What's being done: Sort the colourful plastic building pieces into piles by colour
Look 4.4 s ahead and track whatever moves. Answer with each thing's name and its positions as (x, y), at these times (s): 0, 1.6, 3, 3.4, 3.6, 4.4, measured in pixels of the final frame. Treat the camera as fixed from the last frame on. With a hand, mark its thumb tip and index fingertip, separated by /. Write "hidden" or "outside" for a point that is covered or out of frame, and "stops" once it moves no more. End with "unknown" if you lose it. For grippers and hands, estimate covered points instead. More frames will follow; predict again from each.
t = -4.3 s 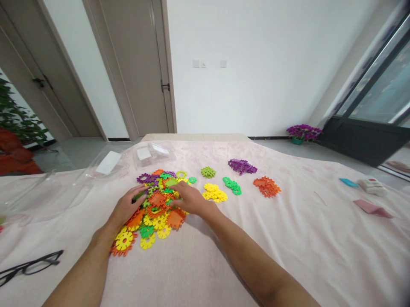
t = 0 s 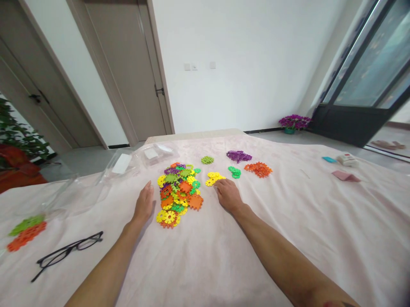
orange square toothed piece: (196, 202) (196, 202) (197, 195) (203, 184) (210, 176) hidden
heap of mixed-colour building pieces: (177, 194) (177, 194) (176, 194) (179, 187) (180, 183) (182, 181)
left hand: (153, 187)/(152, 181) (156, 189)/(153, 182) (164, 180)/(164, 176) (190, 222)/(180, 193) (201, 206)/(191, 184) (168, 177)/(168, 172)
right hand: (218, 189)/(213, 187) (217, 190)/(212, 189) (196, 204)/(201, 195) (203, 185)/(206, 186) (210, 175)/(211, 178) (253, 158)/(250, 156)

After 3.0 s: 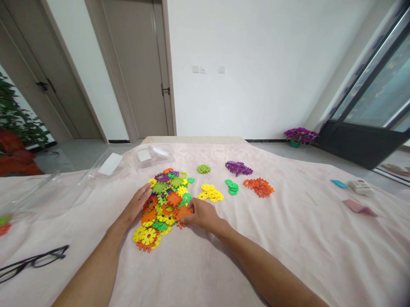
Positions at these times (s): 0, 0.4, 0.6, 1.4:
orange square toothed piece: (184, 213) (193, 200) (202, 192) hidden
heap of mixed-colour building pieces: (162, 206) (166, 199) (168, 194) (171, 193)
left hand: (149, 189)/(152, 183) (171, 245)/(165, 206) (187, 225)/(180, 197) (154, 187)/(156, 181)
right hand: (181, 223)/(189, 211) (193, 200)/(196, 202) (203, 190)/(203, 193) (253, 175)/(250, 171)

